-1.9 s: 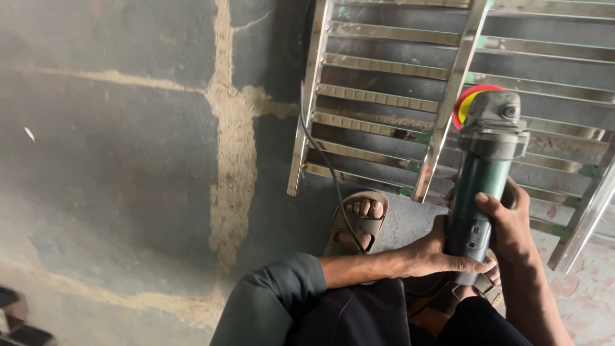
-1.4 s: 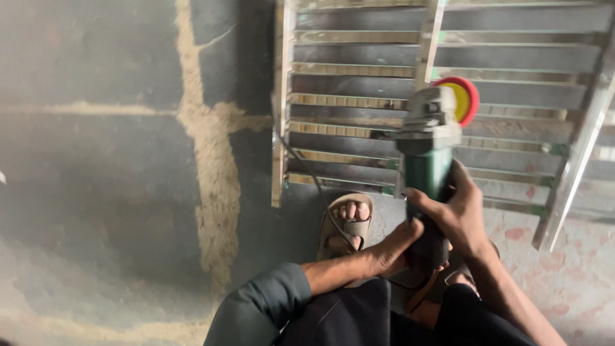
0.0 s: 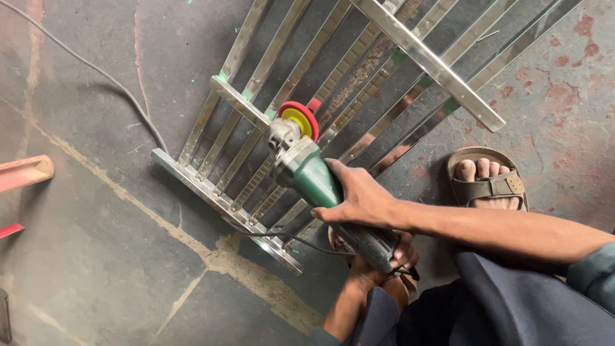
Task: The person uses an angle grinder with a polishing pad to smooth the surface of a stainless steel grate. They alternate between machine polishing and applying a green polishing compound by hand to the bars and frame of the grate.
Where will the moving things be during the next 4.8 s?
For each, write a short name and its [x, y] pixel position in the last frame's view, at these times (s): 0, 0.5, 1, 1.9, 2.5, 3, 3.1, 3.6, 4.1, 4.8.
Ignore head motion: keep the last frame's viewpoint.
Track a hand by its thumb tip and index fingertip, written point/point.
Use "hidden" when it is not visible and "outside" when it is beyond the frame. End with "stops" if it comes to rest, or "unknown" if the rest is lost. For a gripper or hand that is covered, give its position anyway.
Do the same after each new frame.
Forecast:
green angle grinder with red polishing pad: [315, 181] [294, 224] [315, 209] [315, 183] [313, 177] [310, 177] [312, 177] [319, 170] [288, 238] [163, 251]
left hand: [371, 226]/[397, 237] [370, 249]/[401, 250] [383, 282]/[388, 247] [423, 253]/[396, 236] [402, 240]/[349, 227] [372, 254]/[376, 227] [354, 254]/[387, 233] [339, 244]/[407, 234] [339, 256]/[379, 224] [189, 246]/[160, 260]
right hand: [317, 215]/[323, 160] [314, 258]/[294, 195] [321, 242]/[310, 183] [324, 220]/[331, 158] [326, 211]/[335, 157] [324, 214]/[335, 155] [323, 214]/[334, 155] [326, 205]/[338, 160] [309, 272]/[297, 226] [392, 216]/[379, 197]

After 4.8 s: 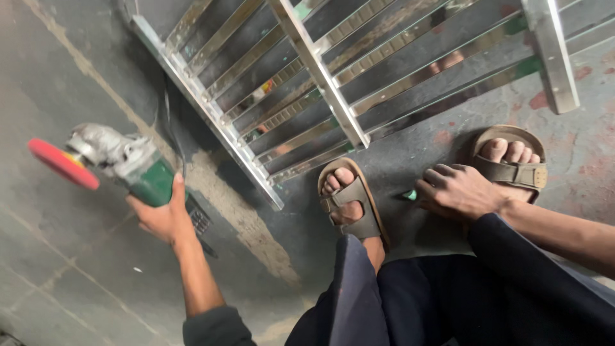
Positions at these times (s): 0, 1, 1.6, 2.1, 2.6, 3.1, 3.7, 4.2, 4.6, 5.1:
green angle grinder with red polishing pad: [146, 178] [192, 154] [196, 156] [195, 156] [198, 160] stops
small green polishing compound piece: [410, 195] [385, 199] [307, 122] [247, 57] [256, 52] [264, 49] [256, 42] [269, 47] [265, 53] [321, 173]
left hand: [180, 179]/[141, 187] [217, 156]/[184, 168] [218, 154]/[188, 167] [218, 156]/[190, 170] stops
right hand: [423, 204]/[414, 180] [415, 197]/[407, 180] [375, 111]/[372, 95] [312, 53]/[303, 41] [316, 51]/[310, 36] [319, 49]/[317, 38] [309, 39]/[310, 27] [316, 44]/[318, 36] [316, 45]/[313, 38] [377, 171]/[371, 163]

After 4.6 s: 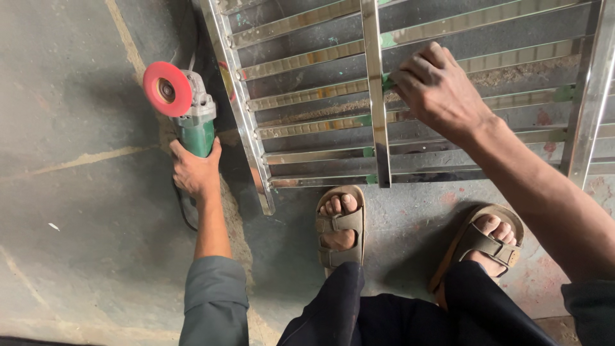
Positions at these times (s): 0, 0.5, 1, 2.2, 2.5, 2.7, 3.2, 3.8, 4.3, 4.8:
green angle grinder with red polishing pad: [196, 135] [196, 132] [196, 133] [206, 120] [206, 120] [206, 120] [206, 120] [208, 128] [208, 90] hidden
small green polishing compound piece: [388, 82] [391, 221] [400, 224] [409, 219] stops
left hand: [218, 138]/[181, 144] [218, 138]/[180, 142] [217, 136]/[179, 141] [256, 122]/[242, 130] [253, 107]/[232, 126] [254, 110]/[235, 127] [261, 104]/[237, 122] [226, 133]/[184, 132] [228, 111]/[193, 99] unknown
right hand: [396, 83]/[396, 75] [401, 221]/[397, 211] [405, 224]/[410, 217] [497, 242]/[494, 231] [494, 237]/[493, 231] [476, 244]/[480, 238] [461, 243]/[466, 238] [455, 233]/[462, 231] [586, 242]/[580, 215] outside

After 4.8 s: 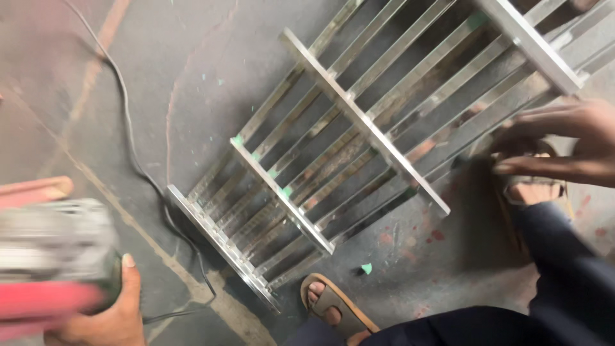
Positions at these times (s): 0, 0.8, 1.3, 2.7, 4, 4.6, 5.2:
green angle grinder with red polishing pad: [72, 269] [381, 96] [584, 257] [236, 204] [234, 192] [212, 177] [230, 172]
left hand: [137, 263]/[55, 285] [346, 149]/[339, 92] outside/[492, 254] [334, 286]/[314, 215] [286, 249]/[322, 231] [265, 233]/[310, 221] [264, 235]/[308, 227]
right hand: [504, 172]/[490, 150] [532, 174]/[508, 159] outside/[523, 197] [241, 242]/[244, 191] [242, 220]/[251, 165] [222, 214]/[238, 161] [229, 210]/[251, 159]

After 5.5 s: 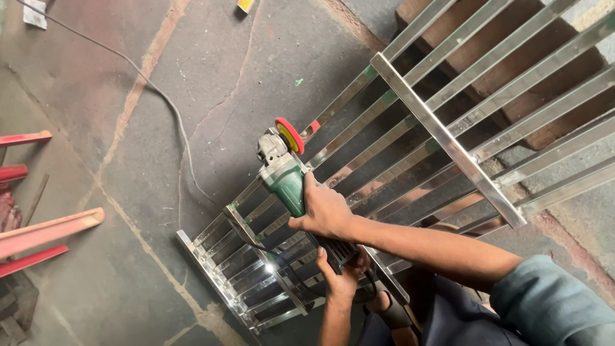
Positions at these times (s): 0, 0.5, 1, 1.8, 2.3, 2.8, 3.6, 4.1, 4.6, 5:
green angle grinder with red polishing pad: [291, 187] [295, 187] [307, 199] [317, 209] [315, 211] [314, 214] [309, 215] [309, 199] stops
left hand: [316, 249]/[354, 250] [318, 249]/[355, 249] [328, 261]/[367, 258] [340, 268]/[381, 274] [338, 270]/[379, 264] [336, 273]/[377, 264] [336, 271]/[359, 254] [332, 259]/[364, 254] [327, 261]/[366, 263] [333, 268]/[370, 260]
right hand: [291, 223]/[310, 186] [294, 220]/[314, 185] [305, 230]/[325, 196] [317, 238]/[335, 203] [316, 240]/[333, 205] [315, 241]/[332, 204] [312, 243]/[327, 203] [305, 227]/[321, 190] [303, 231]/[323, 197] [312, 236]/[326, 201]

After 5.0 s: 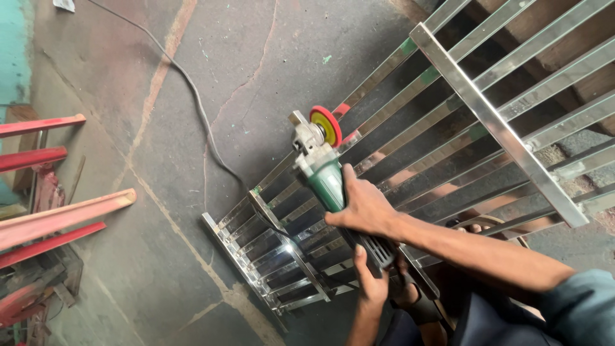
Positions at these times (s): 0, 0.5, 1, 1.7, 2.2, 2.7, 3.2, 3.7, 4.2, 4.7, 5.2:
green angle grinder with red polishing pad: [328, 183] [360, 192] [371, 198] [374, 185] [366, 178] [371, 177] [379, 185] [382, 180] [363, 178] [360, 168] [362, 170]
left hand: [354, 250]/[392, 241] [407, 276]/[394, 250] [435, 263]/[403, 244] [425, 249]/[421, 228] [416, 237]/[415, 226] [431, 243]/[440, 231] [437, 252]/[437, 225] [435, 250]/[437, 220] [426, 251]/[426, 216] [417, 246]/[417, 216] [420, 245]/[411, 216]
right hand: [331, 219]/[345, 183] [349, 218]/[368, 181] [362, 219]/[378, 185] [364, 201]/[366, 175] [356, 192]/[361, 158] [363, 192]/[369, 164] [368, 197]/[374, 174] [370, 195]/[375, 170] [357, 195]/[358, 170] [350, 185]/[356, 167] [352, 188]/[357, 168]

